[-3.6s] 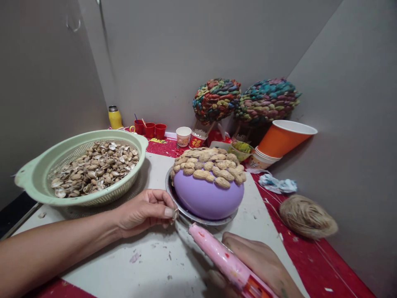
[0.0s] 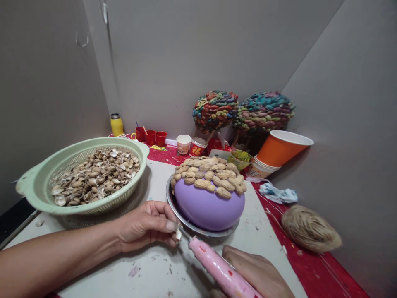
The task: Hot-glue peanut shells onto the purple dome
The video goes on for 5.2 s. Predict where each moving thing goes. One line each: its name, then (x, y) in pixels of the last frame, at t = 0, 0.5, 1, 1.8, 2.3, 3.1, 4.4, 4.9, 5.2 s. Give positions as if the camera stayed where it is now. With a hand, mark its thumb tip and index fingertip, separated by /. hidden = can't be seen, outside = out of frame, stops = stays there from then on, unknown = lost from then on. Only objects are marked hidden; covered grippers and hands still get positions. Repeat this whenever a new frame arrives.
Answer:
pink hot glue gun: (230, 277) (233, 277) (233, 279) (233, 282) (233, 284) (231, 286) (235, 283) (235, 281) (217, 270)
peanut shell: (178, 233) (179, 233) (180, 233) (179, 237) (179, 236) (177, 229) (177, 221) (177, 221) (173, 225)
left hand: (176, 228)/(173, 225) (175, 232)/(175, 226) (176, 235)/(177, 222) (177, 233)/(176, 220) (178, 230)/(177, 220) (179, 226)/(176, 214) (176, 218)/(174, 209) (176, 217)/(174, 208) (173, 221)/(168, 209)
right hand: (213, 279)/(236, 292) (215, 277)/outside (217, 281)/(237, 297) (217, 283)/outside (212, 284)/outside (213, 281)/outside (212, 282)/(223, 291) (213, 277)/(234, 291) (207, 275)/(220, 284)

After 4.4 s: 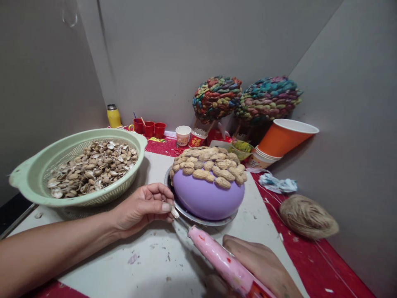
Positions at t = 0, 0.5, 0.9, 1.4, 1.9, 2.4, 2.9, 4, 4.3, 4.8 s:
pink hot glue gun: (231, 267) (232, 266) (215, 261) (184, 263) (185, 266) (180, 253) stops
peanut shell: (174, 212) (174, 212) (170, 216) (189, 176) hidden hidden hidden hidden hidden (214, 178)
left hand: (173, 208)/(172, 200) (173, 208)/(172, 199) (169, 211)/(165, 200) (190, 188)/(188, 200) (205, 176)/(214, 186) (220, 177)/(225, 188) (220, 175)/(233, 177) (198, 168)/(224, 152) (185, 161)/(196, 140) (192, 166)/(197, 147)
right hand: (209, 269)/(219, 276) (210, 264)/(230, 277) (204, 262)/(217, 270) (197, 274)/(194, 263) outside/(203, 271) (273, 243)/(266, 237) (245, 169)/(242, 158) (223, 172)/(220, 152) (219, 171)/(215, 170) (222, 178)/(214, 180)

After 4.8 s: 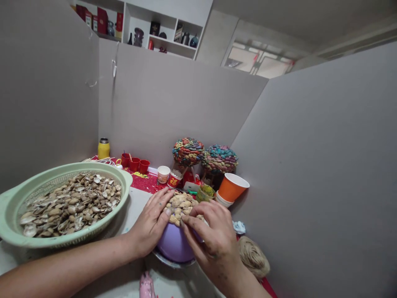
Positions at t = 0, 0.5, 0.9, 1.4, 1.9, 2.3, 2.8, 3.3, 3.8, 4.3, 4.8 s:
left hand: (170, 209)/(175, 193) (171, 210)/(175, 193) (175, 213)/(176, 195) (176, 213)/(176, 195) (176, 212)/(176, 195) (171, 203)/(177, 194) (168, 203)/(177, 195) stops
right hand: (189, 222)/(183, 224) (199, 226)/(190, 221) (190, 221)/(186, 219) (186, 216)/(187, 224) (184, 217)/(187, 226) (186, 218)/(188, 223) (186, 219)/(184, 226) (186, 229)/(181, 222) (193, 232)/(183, 219) (185, 237)/(177, 216) (181, 234)/(171, 217)

